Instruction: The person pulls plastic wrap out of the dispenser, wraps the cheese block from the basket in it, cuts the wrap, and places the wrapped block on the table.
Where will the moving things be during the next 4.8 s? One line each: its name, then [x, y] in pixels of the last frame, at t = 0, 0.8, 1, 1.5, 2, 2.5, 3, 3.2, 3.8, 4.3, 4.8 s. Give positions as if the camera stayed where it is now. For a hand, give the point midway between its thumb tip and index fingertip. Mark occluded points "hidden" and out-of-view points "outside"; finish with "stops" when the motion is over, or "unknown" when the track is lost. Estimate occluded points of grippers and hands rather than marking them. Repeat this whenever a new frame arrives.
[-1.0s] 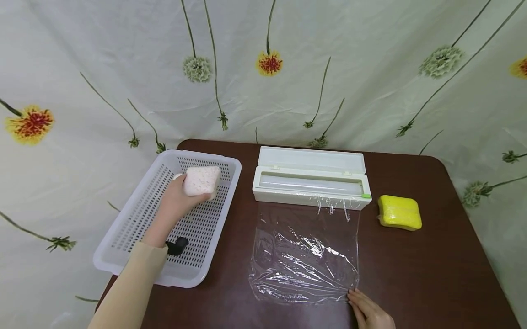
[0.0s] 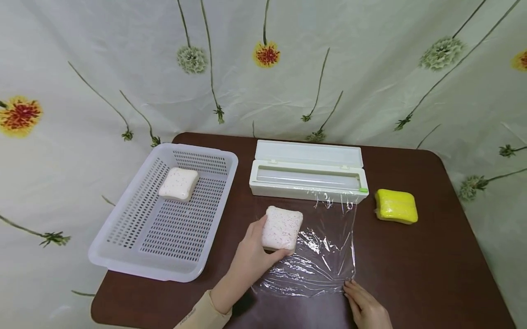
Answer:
white speckled cheese block: [282, 228] [301, 246] stops
clear plastic wrap sheet: [303, 247] [304, 247] [303, 246] [303, 246] [303, 247] [303, 247] [303, 247] [303, 245] [302, 240] stops
left hand: [265, 232] [288, 250] [289, 253] [287, 256] [261, 271] [253, 283] [247, 284] [247, 281] [251, 266] [252, 251] [253, 249]
right hand: [334, 290] [334, 290] [333, 290] [333, 290] [334, 289] [334, 289] [333, 288] [335, 288] [342, 279] [341, 265] [339, 260]

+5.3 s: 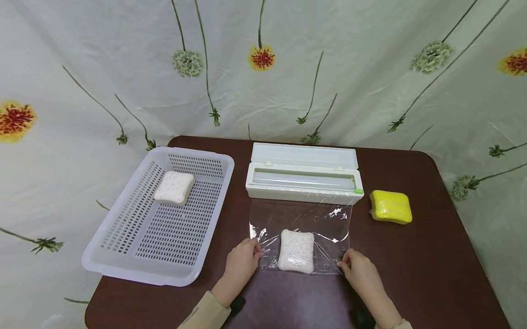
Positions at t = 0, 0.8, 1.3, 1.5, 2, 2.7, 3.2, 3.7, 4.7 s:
white speckled cheese block: [296, 251] [296, 251] [296, 251] [296, 251] [296, 251] [296, 251] [298, 248] [299, 234] [300, 210]
clear plastic wrap sheet: [299, 238] [299, 238] [299, 238] [299, 238] [299, 238] [299, 238] [299, 235] [301, 226] [302, 212]
left hand: [250, 253] [251, 253] [256, 262] [257, 265] [255, 264] [252, 258] [251, 254] [252, 231] [256, 196]
right hand: [331, 263] [334, 260] [326, 265] [321, 271] [322, 270] [326, 269] [328, 260] [336, 244] [332, 208]

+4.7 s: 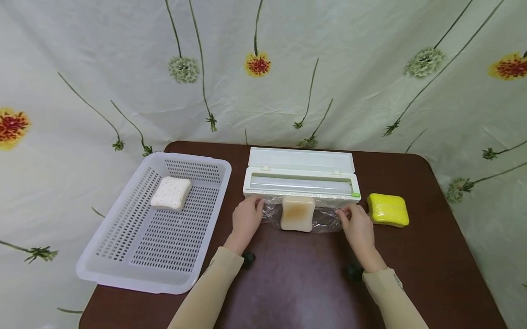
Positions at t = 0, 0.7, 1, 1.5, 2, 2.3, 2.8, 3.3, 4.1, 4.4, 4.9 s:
left hand: [254, 200] [253, 200] [248, 201] [243, 188] [245, 185] [244, 186] [245, 179] [322, 185] [345, 195] [344, 194] [340, 195]
right hand: [329, 212] [330, 205] [336, 201] [337, 195] stops

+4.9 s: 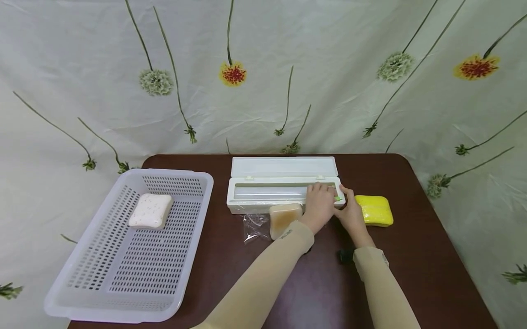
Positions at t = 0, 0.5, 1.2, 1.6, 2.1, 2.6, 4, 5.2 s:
clear plastic wrap sheet: [278, 224] [278, 224] [278, 224] [278, 224] [278, 224] [278, 224] [283, 232] [287, 232]
green slide cutter tab: [337, 198] [330, 199] [304, 199] [288, 199] [246, 200] [231, 201] stops
left hand: [325, 199] [318, 201] [296, 199] [271, 198] [232, 200] [216, 199] [230, 214] [238, 225]
right hand: [325, 197] [323, 196] [322, 197] [322, 197] [322, 198] [322, 197] [322, 208] [317, 221]

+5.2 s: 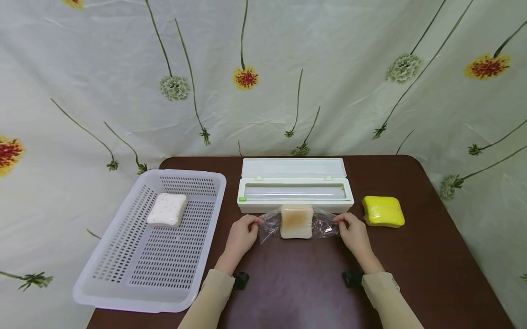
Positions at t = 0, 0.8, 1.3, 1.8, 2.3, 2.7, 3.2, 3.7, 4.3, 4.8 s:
white speckled cheese block: [296, 222] [300, 232] [301, 250] stops
clear plastic wrap sheet: [297, 224] [300, 233] [302, 251] [300, 254] [301, 254] [300, 254] stops
left hand: [249, 223] [250, 233] [248, 245] [248, 252] [251, 246] [253, 244] [256, 243] [256, 241] [262, 241] [265, 239]
right hand: [327, 220] [330, 227] [336, 243] [334, 247] [329, 238] [322, 236] [320, 237] [314, 235] [306, 235] [292, 245]

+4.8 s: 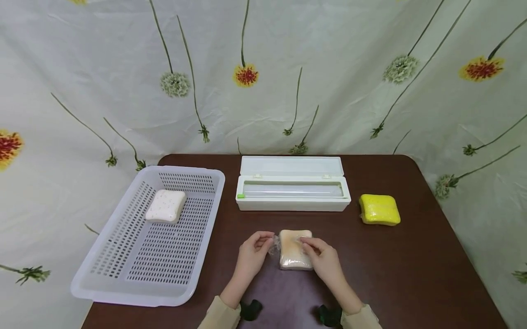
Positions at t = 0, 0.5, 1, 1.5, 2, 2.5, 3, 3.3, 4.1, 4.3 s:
left hand: [263, 236] [271, 236] [281, 242] [288, 251] [276, 249] [283, 261] [278, 258] [274, 254] [277, 238] [273, 233]
right hand: [290, 242] [281, 254] [290, 251] [297, 250] [299, 250] [293, 258] [297, 255] [299, 251] [296, 239] [298, 233]

